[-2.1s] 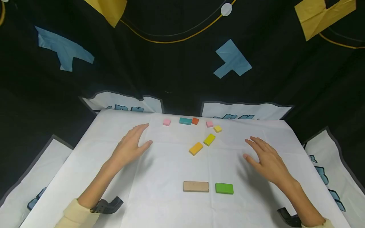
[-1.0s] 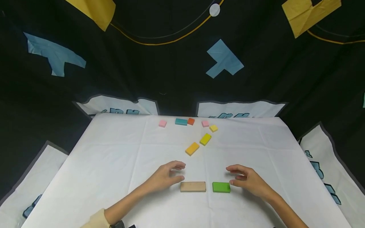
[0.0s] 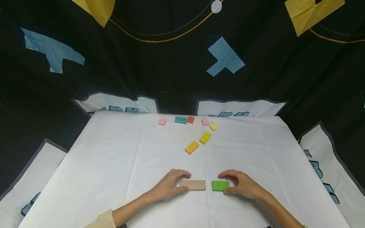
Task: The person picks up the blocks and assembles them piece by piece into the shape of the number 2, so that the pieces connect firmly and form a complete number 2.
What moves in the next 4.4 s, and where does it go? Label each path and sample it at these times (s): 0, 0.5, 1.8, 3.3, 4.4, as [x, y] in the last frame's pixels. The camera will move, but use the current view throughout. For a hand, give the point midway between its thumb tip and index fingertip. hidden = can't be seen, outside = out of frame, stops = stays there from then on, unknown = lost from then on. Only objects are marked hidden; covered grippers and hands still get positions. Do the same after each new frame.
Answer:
long natural wood block: [193, 185] [193, 185] [195, 173] stops
green rectangular block: [221, 186] [221, 185] [221, 186] [217, 172] [215, 172]
left hand: [186, 181] [187, 183] [189, 172] stops
right hand: [216, 183] [216, 185] [217, 186] [213, 172] [205, 173]

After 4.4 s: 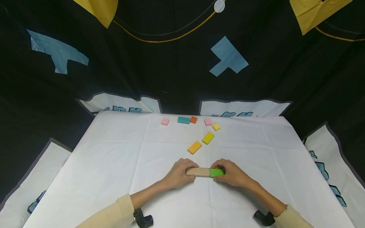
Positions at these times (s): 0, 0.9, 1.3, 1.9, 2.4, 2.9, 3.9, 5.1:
left hand: [193, 172] [193, 171] [193, 172] [193, 171] [193, 171] [184, 149] [190, 146] [191, 151]

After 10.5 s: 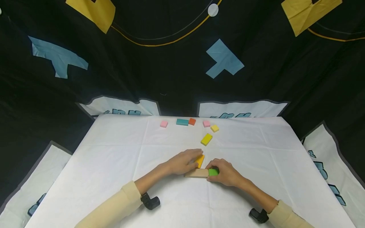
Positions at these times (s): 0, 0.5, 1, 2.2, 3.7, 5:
left hand: [196, 157] [197, 164] [197, 166] unknown
right hand: [202, 174] [202, 174] [202, 174] [202, 174] [207, 147] [203, 138]

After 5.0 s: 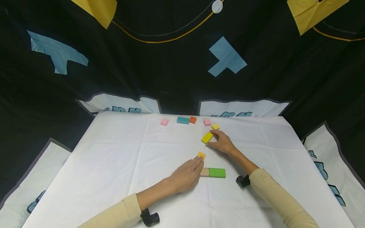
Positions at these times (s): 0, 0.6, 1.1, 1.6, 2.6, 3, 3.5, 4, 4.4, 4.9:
yellow rectangular block: [207, 137] [208, 138] [207, 142] [206, 145] stops
right hand: [204, 137] [203, 137] [203, 141] [201, 144] stops

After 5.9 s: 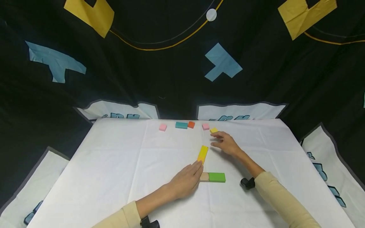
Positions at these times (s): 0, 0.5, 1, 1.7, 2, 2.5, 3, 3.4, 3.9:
small yellow square block: [214, 130] [214, 130] [214, 130] [214, 131] [214, 133] [213, 134] [212, 136] [208, 138] [208, 140]
right hand: [206, 139] [211, 133] [211, 131] [209, 130] [209, 132] [209, 133] [207, 135] [204, 137] [203, 138]

